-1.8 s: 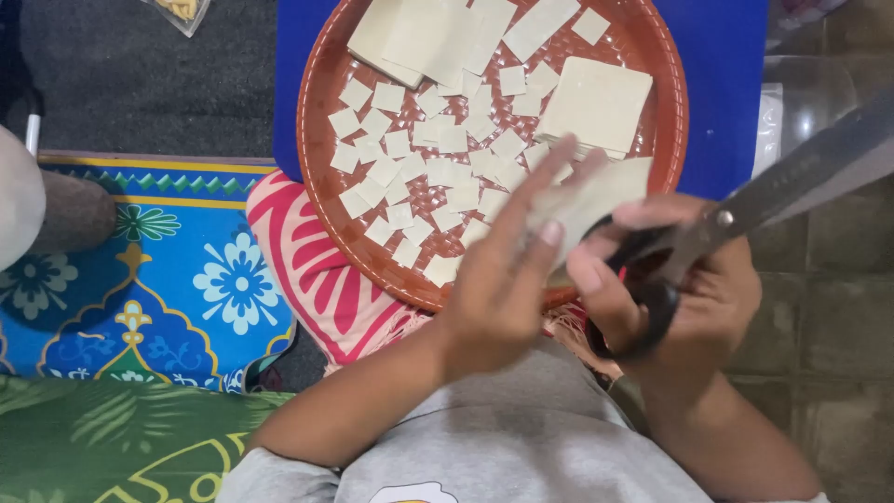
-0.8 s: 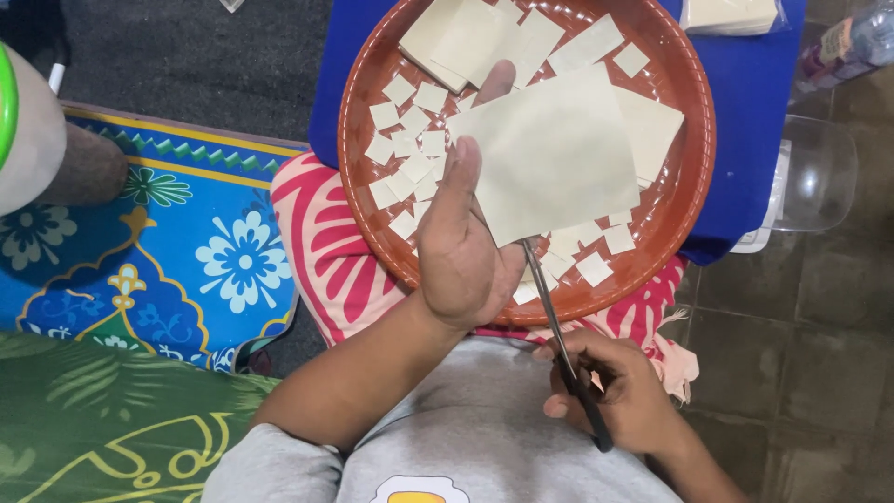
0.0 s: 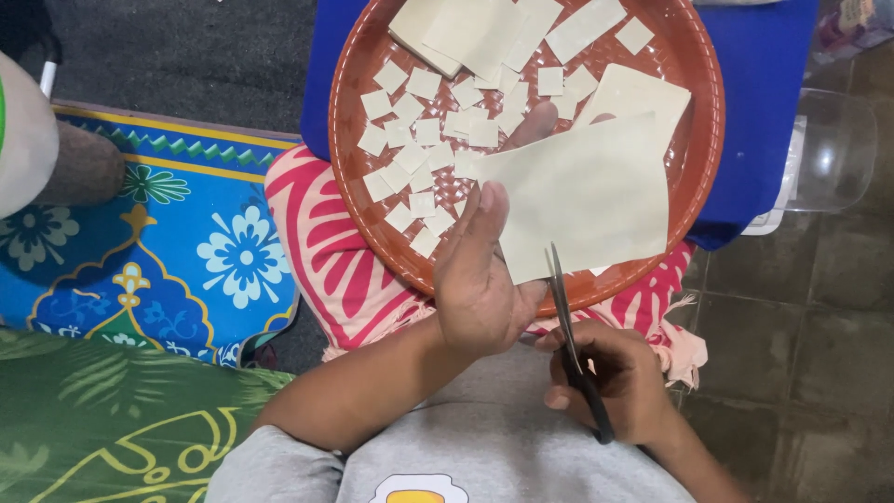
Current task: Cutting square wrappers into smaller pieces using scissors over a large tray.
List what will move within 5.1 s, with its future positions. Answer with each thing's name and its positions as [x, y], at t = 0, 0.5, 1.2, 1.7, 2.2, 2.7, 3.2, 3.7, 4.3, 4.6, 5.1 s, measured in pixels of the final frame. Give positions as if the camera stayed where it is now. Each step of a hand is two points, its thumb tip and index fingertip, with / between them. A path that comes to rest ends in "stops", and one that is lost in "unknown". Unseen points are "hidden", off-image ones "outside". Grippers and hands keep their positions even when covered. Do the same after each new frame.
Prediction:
cream wrapper sheet: [578, 198] [583, 209] [577, 205] [561, 180] [582, 202] [581, 205] [584, 210] [584, 212] [595, 217] stops
left hand: [495, 186]/[556, 125] [557, 274]/[520, 191] [570, 262]/[513, 176] [470, 165]/[538, 88] [493, 189]/[552, 116] [499, 204]/[543, 134] [557, 275]/[503, 183] [574, 276]/[511, 191] [536, 219]/[568, 127] [577, 277]/[491, 201] [513, 213]/[568, 119]
right hand: [542, 404]/[546, 349] [540, 404]/[544, 351] [548, 422]/[543, 355] [560, 430]/[538, 369] [548, 420]/[539, 355] [541, 415]/[536, 356] [540, 413]/[537, 355] [537, 412]/[537, 353] [540, 409]/[544, 348] stops

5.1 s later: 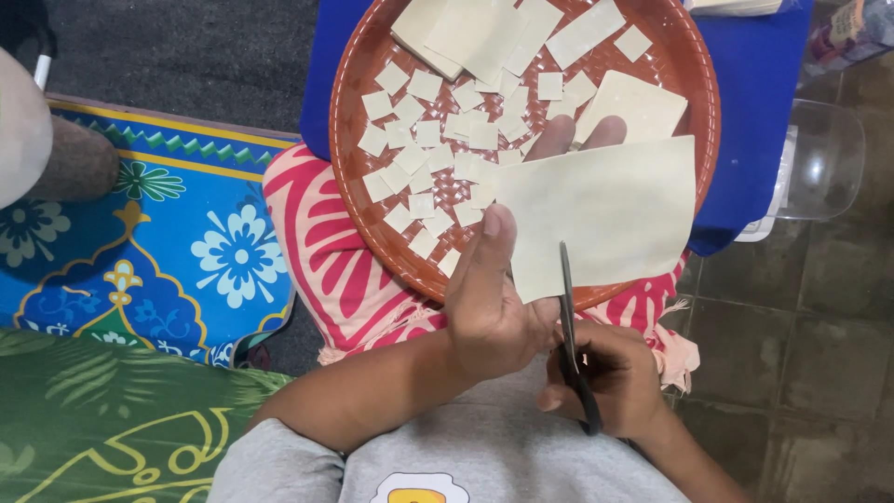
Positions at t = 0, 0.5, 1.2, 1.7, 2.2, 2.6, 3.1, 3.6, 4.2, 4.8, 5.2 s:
black-handled scissors: [571, 340] [576, 339] [579, 337] [581, 334] [585, 333] [584, 332] [584, 329] [583, 325] [582, 318] [539, 284] [557, 326]
cream wrapper sheet: [598, 218] [608, 227] [612, 236] [614, 240] [616, 252] [615, 253] [616, 257] [614, 255] [611, 249] [529, 183] [512, 169]
left hand: [515, 213]/[569, 121] [573, 281]/[516, 218] [581, 289]/[530, 224] [563, 268]/[563, 209] [566, 279]/[568, 241] [527, 244]/[599, 199] [529, 252]/[603, 236] [527, 252]/[597, 239] [532, 249]/[591, 207] [449, 158]/[512, 141] [464, 170]/[491, 132]
right hand: [535, 406]/[547, 343] [541, 411]/[543, 344] [538, 406]/[542, 346] [539, 402]/[544, 346] [545, 407]/[551, 354] [544, 407]/[551, 352] [545, 405]/[559, 353] [546, 402]/[574, 346] [542, 392]/[578, 361] [525, 353]/[526, 330] [538, 394]/[536, 345]

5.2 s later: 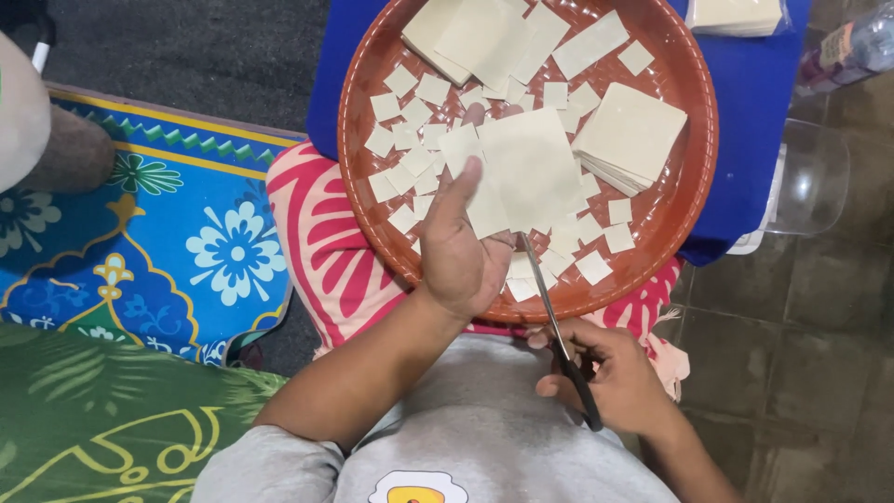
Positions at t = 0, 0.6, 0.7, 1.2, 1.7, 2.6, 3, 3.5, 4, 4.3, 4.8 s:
black-handled scissors: [555, 328] [569, 330] [570, 330] [575, 330] [576, 331] [580, 334] [579, 330] stops
cream wrapper sheet: [517, 172] [525, 178] [529, 178] [536, 186] [543, 201] [551, 206] [550, 207] [555, 209] [565, 214] stops
left hand: [470, 171]/[496, 134] [480, 178]/[499, 106] [481, 183]/[512, 137] [490, 193]/[516, 129] [499, 210]/[528, 158] [508, 218]/[531, 145] [524, 222]/[532, 137] [541, 222]/[533, 132] [545, 230]/[551, 159] [549, 231]/[553, 157] [552, 231]/[550, 144]
right hand: [535, 395]/[534, 347] [543, 388]/[544, 341] [542, 388]/[544, 339] [545, 389]/[548, 337] [544, 393]/[546, 336] [545, 398]/[545, 332] [545, 395]/[547, 334] [546, 393]/[547, 336] [549, 394]/[551, 328] stops

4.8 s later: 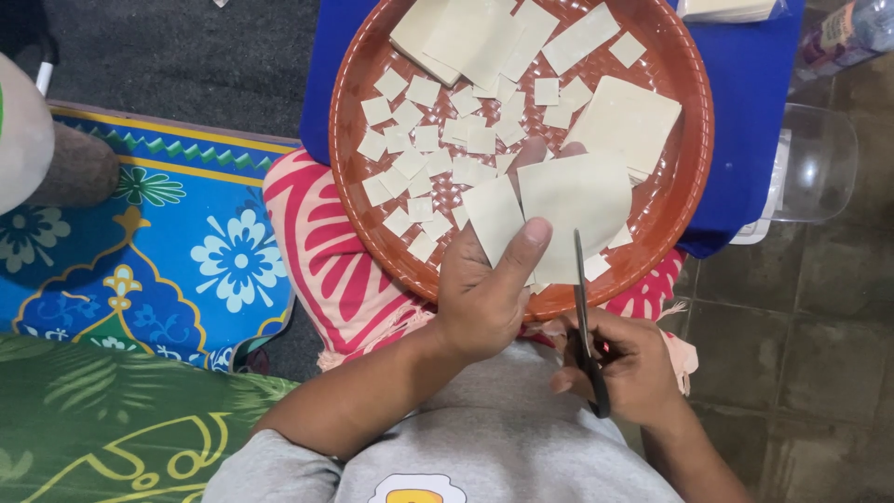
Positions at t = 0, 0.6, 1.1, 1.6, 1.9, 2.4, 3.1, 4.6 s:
black-handled scissors: [584, 324] [589, 322] [590, 321] [590, 322] [596, 321] [594, 319] [595, 316] [667, 263]
cream wrapper sheet: [557, 218] [566, 224] [571, 228] [573, 235] [581, 241] [578, 241] [583, 250] [531, 222]
left hand: [543, 230]/[540, 142] [545, 240]/[555, 163] [550, 244]/[559, 162] [554, 249]/[560, 163] [561, 259]/[574, 183] [557, 258]/[574, 187] [562, 262]/[577, 182] [483, 206]/[531, 187]
right hand: [548, 389]/[554, 331] [551, 392]/[555, 323] [554, 390]/[557, 324] [551, 392]/[556, 323] [553, 392]/[557, 321] [554, 390]/[559, 324] [555, 386]/[558, 317] [601, 316]/[619, 285]

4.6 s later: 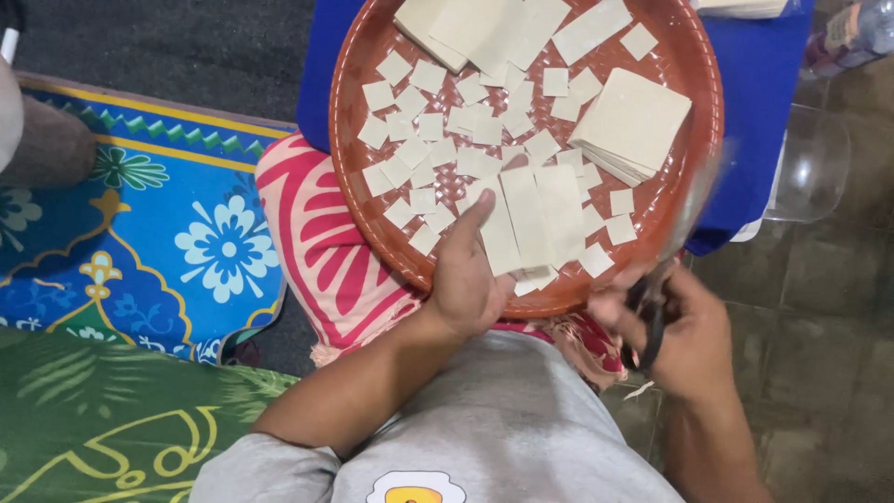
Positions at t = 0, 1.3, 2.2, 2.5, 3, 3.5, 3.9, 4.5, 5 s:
black-handled scissors: [666, 261] [656, 216] [709, 232] [726, 236] [747, 243] [719, 238] [644, 241] [683, 353] [644, 337]
cream wrapper sheet: [531, 218] [556, 259] [582, 259] [613, 245] [637, 246] [591, 254] [559, 265] [538, 268] [542, 277]
pair of cream wrapper strips: hidden hidden [542, 255] [522, 242] [505, 191] [498, 202] stops
left hand: [483, 200]/[532, 182] [533, 233]/[577, 204] [568, 267]/[574, 250] [521, 220]/[543, 194] [495, 187]/[514, 145] [541, 250]/[560, 240] [550, 260]/[572, 246] [538, 239]/[566, 240] [539, 243]/[569, 254]
right hand: [599, 314]/[618, 283] [593, 265]/[622, 231] [615, 264]/[655, 235] [633, 261]/[671, 234] [657, 258]/[697, 238] [622, 266]/[661, 241] [583, 293]/[611, 252] [663, 389]/[652, 344] [650, 395]/[640, 354]

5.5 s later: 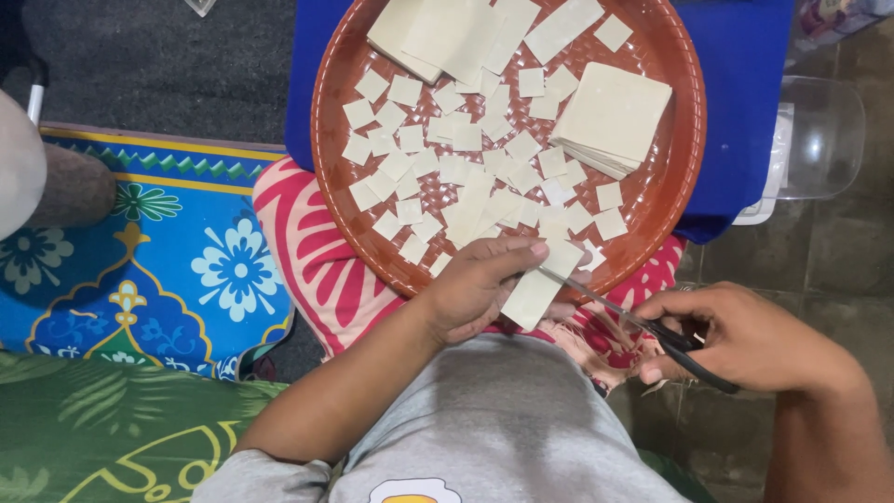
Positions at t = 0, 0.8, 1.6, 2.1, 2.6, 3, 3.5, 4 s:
cream wrapper sheet: [542, 284] [539, 282] [539, 284] [544, 287] [543, 286] [543, 284] [522, 271] [526, 274]
left hand: [537, 251]/[565, 258] [534, 243]/[564, 256] [537, 248]/[564, 259] [544, 248]/[574, 259] [538, 238]/[571, 255] [535, 228]/[575, 254] [517, 246]/[547, 218] [525, 248]/[542, 213]
right hand: [644, 378]/[635, 344] [655, 386]/[637, 345] [655, 385]/[634, 343] [649, 387]/[634, 351] [644, 376]/[633, 347] [642, 372]/[634, 345] [649, 370]/[652, 355] [654, 385]/[643, 361]

